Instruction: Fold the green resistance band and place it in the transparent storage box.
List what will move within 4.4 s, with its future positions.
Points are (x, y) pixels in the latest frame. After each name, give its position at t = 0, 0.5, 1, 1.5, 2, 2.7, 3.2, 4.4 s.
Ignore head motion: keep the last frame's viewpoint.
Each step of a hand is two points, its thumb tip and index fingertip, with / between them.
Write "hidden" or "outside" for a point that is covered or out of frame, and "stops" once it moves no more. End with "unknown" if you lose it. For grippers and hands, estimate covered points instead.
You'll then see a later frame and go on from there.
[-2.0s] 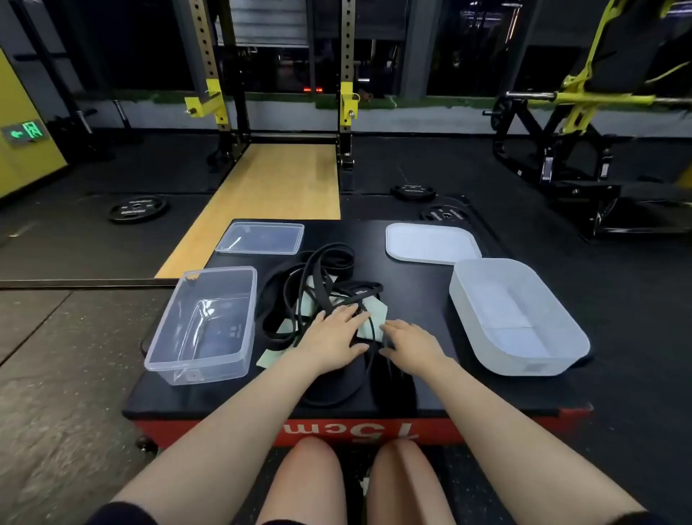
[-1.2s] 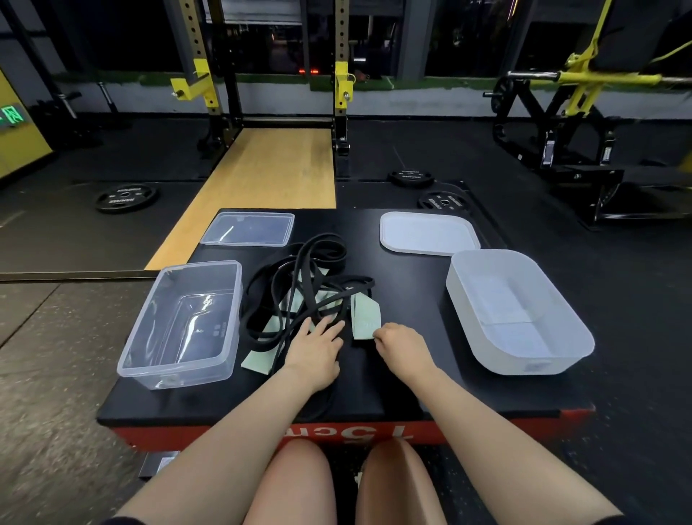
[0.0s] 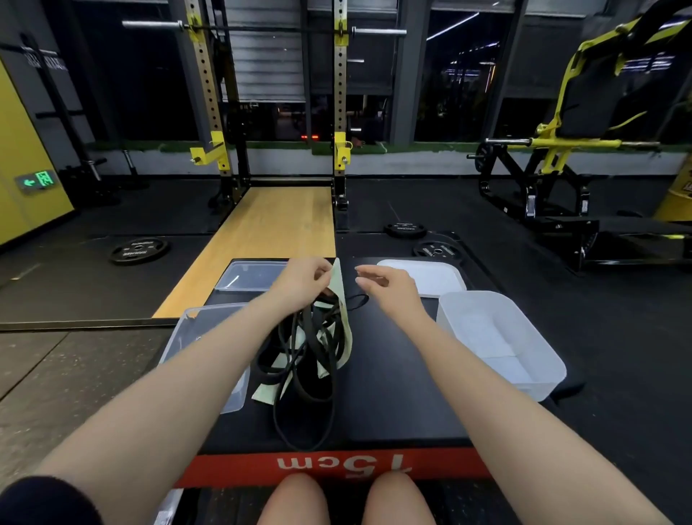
light green resistance band: (342, 312) (356, 300) (365, 294) (388, 339) (401, 358) (405, 359) (403, 363) (402, 356)
left hand: (330, 269)/(333, 278) (332, 221)/(339, 225) (344, 219)/(344, 212) (369, 234)/(372, 226) (386, 289)/(387, 284) (395, 292)/(395, 288) (388, 311)/(387, 304) (377, 363)/(384, 339)
right hand: (359, 279)/(355, 268) (354, 234)/(349, 230) (380, 221)/(378, 217) (412, 241)/(408, 238) (418, 292)/(417, 291) (418, 297)/(412, 297) (410, 312)/(414, 310) (403, 386)/(401, 366)

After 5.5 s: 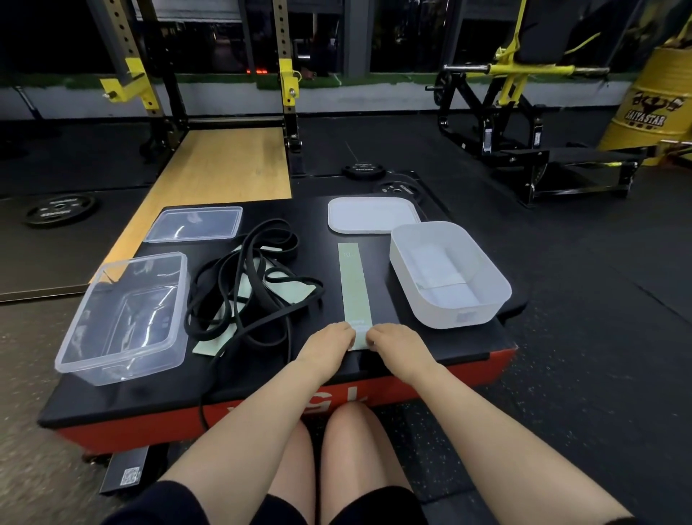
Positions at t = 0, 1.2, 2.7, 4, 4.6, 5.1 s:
left hand: (332, 345)/(347, 344) (350, 345)/(349, 349) (345, 342)/(348, 346) (349, 325)/(350, 327) (354, 330)/(349, 327) (354, 324)/(350, 309)
right hand: (381, 342)/(374, 343) (370, 354)/(368, 355) (366, 347)/(365, 342) (358, 334)/(362, 333) (360, 328)/(362, 329) (357, 322)/(358, 322)

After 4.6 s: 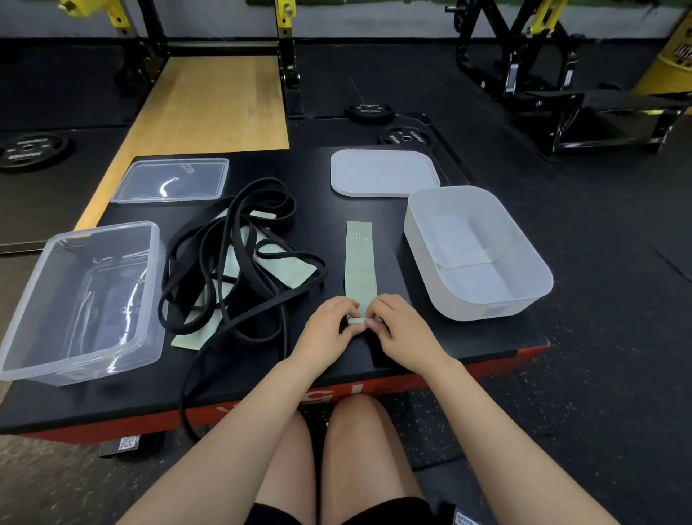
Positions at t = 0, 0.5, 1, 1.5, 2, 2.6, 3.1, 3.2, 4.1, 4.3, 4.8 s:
light green resistance band: (360, 274) (360, 271) (363, 269) (362, 265) (361, 264) (361, 284) (359, 297) (359, 296) (359, 285) (359, 283) (359, 279)
left hand: (361, 322)/(356, 317) (362, 315)/(357, 295) (364, 310)/(359, 299) (364, 304)/(353, 300) (359, 301)/(354, 291) (360, 317)/(355, 312) (354, 329)/(355, 322) (354, 328)/(355, 322) (358, 312)/(355, 303) (357, 305)/(356, 291) (360, 301)/(357, 293)
right hand: (369, 319)/(371, 321) (366, 312)/(367, 313) (366, 302)/(368, 307) (369, 303)/(369, 299) (371, 291)/(371, 289) (371, 325)/(368, 315) (369, 336)/(365, 328) (368, 334)/(366, 324) (367, 316)/(368, 308) (372, 308)/(370, 298) (369, 299)/(367, 296)

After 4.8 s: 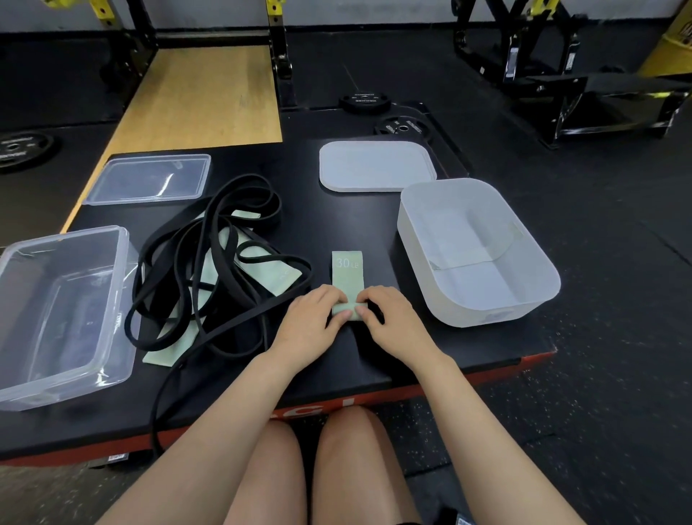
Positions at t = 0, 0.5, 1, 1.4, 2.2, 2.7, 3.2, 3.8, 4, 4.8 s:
light green resistance band: (347, 285) (348, 282) (348, 278) (348, 274) (351, 263) (354, 258) (354, 254) (350, 246) (332, 242) (38, 320)
left hand: (348, 308)/(346, 299) (341, 292)/(342, 297) (341, 302)/(342, 286) (340, 282)/(341, 271) (339, 262)/(342, 258) (340, 250)/(347, 248) (345, 249)/(345, 237) (340, 248)/(345, 225) (327, 247)/(332, 228) (32, 333)/(33, 308)
right hand: (358, 306)/(356, 303) (352, 308)/(354, 298) (352, 291)/(355, 282) (356, 288)/(357, 284) (354, 267)/(358, 262) (356, 264)/(360, 254) (357, 252)/(363, 233) (355, 252)/(355, 235) (336, 249)/(333, 236) (38, 328)/(44, 301)

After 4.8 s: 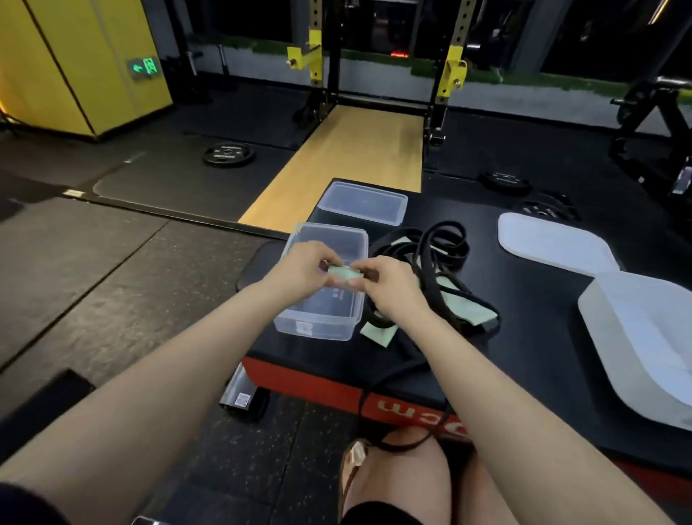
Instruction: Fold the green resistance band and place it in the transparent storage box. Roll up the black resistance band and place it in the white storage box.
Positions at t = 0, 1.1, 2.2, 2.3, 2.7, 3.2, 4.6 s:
light green resistance band: (345, 275) hidden (289, 316) stops
wide black resistance band: (428, 271) (428, 271) (428, 271) (428, 271) (446, 261) (473, 225) (540, 244)
left hand: (342, 281)/(341, 266) (295, 300)/(298, 301) (441, 243)/(428, 223) (440, 238)/(425, 218) (423, 237)/(436, 222) (447, 216)/(463, 196) (595, 169)/(579, 141)
right hand: (349, 280)/(349, 264) (300, 308)/(311, 308) (465, 251)/(469, 253) (468, 249)/(472, 254) (459, 242)/(466, 252) (507, 221)/(503, 214) (524, 205)/(561, 169)

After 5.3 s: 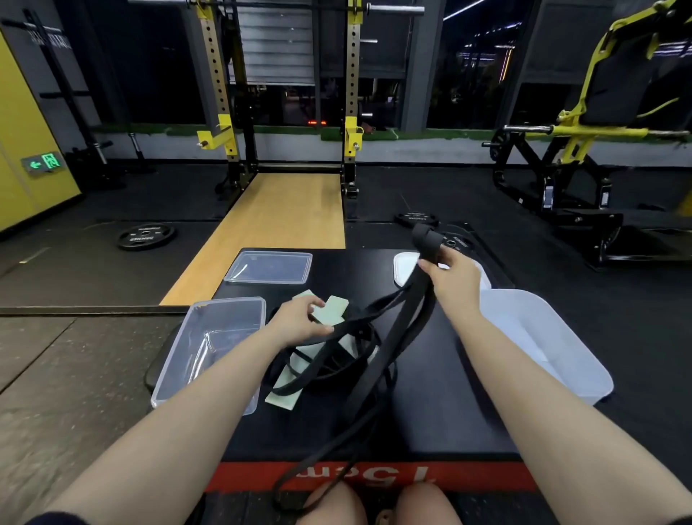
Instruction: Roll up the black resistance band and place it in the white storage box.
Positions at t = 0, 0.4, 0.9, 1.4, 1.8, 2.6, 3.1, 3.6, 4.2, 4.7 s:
wide black resistance band: (394, 319) (379, 353) (376, 355) (387, 355) (404, 346) (412, 378) (404, 383) stops
thin black resistance band: (337, 379) (337, 379) (337, 379) (337, 379) (337, 379) (337, 379) (349, 358) (337, 347) (320, 344) (325, 353)
left hand: (333, 330)/(325, 306) (318, 363)/(299, 332) (288, 355)/(303, 339) (340, 315)/(351, 294) (385, 323)/(386, 303) (349, 338)/(372, 313) (367, 346)/(375, 332) (352, 312)/(353, 300) (304, 300)/(299, 294) (319, 329)/(321, 323)
right hand: (422, 260)/(423, 248) (430, 319)/(433, 309) (379, 341)/(384, 308) (353, 330)/(354, 286) (426, 335)/(423, 321) (401, 351)/(399, 324) (372, 345)/(386, 342) (356, 330)/(362, 323) (336, 343)/(344, 326) (343, 361)/(348, 341)

